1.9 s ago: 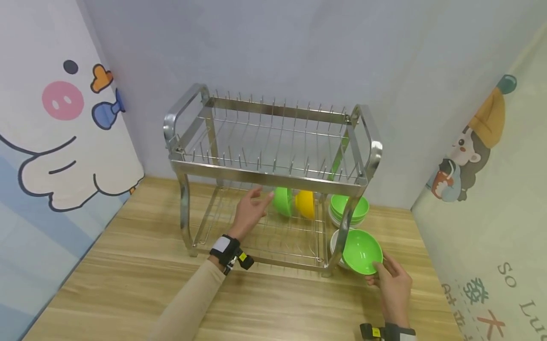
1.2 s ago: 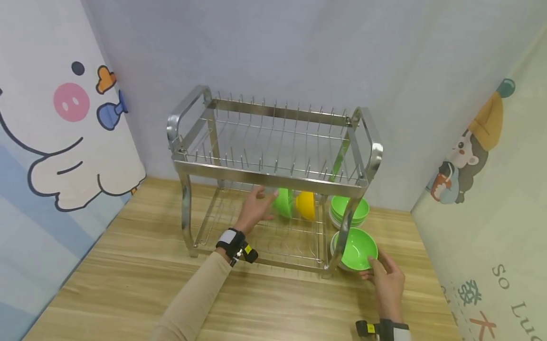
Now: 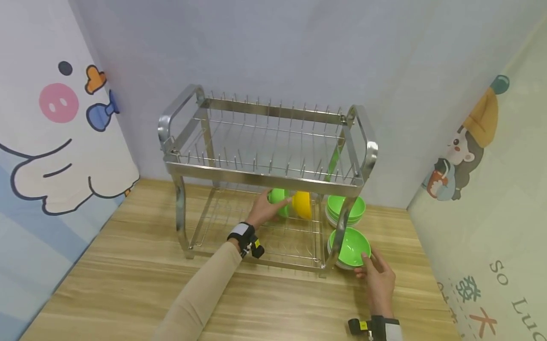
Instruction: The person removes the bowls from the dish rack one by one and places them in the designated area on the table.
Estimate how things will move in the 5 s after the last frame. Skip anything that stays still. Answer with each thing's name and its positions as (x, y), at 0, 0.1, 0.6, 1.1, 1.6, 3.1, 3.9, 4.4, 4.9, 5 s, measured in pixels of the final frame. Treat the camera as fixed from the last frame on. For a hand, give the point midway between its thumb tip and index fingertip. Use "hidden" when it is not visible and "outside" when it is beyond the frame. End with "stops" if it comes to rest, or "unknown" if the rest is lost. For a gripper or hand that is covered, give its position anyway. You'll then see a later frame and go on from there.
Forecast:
green plastic bowl: (279, 201) (280, 201) (280, 201) (278, 200) (266, 195) (287, 246) (309, 276) (317, 274) (339, 270) (343, 269)
left hand: (281, 194) (281, 194) (281, 192) (278, 193) (267, 190) (279, 232) (299, 257) (300, 252) (291, 238) (289, 233)
right hand: (358, 244) (358, 244) (361, 243) (366, 244) (370, 248) (328, 257) (317, 262) (324, 262) (345, 259) (349, 258)

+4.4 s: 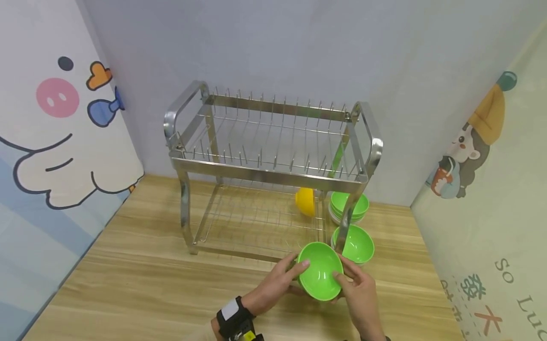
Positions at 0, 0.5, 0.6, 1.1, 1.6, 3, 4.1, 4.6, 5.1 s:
green plastic bowl: (320, 271) (342, 267) (346, 266) (365, 259) (370, 250) (358, 243) stops
left hand: (303, 249) (294, 235) (293, 230) (285, 202) (288, 188) (289, 186) (297, 189) (306, 195) (307, 197)
right hand: (328, 258) (349, 256) (352, 255) (370, 252) (377, 247) (366, 240) stops

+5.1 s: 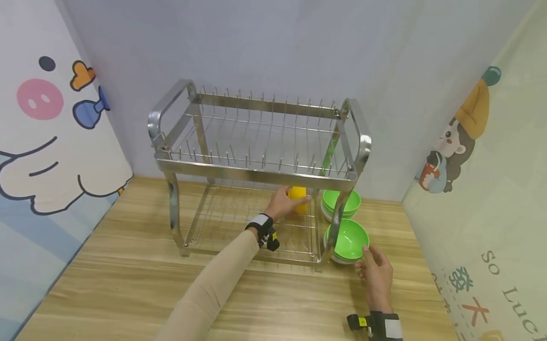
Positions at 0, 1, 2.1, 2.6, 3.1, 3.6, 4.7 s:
yellow plastic bowl: (298, 199) (286, 197) (279, 224) (292, 260) (296, 273) (332, 262) (350, 238)
left hand: (299, 195) (288, 193) (272, 212) (283, 243) (285, 255) (272, 251) (230, 258)
right hand: (359, 240) (365, 242) (324, 251) (305, 250) (305, 260) (338, 251) (359, 234)

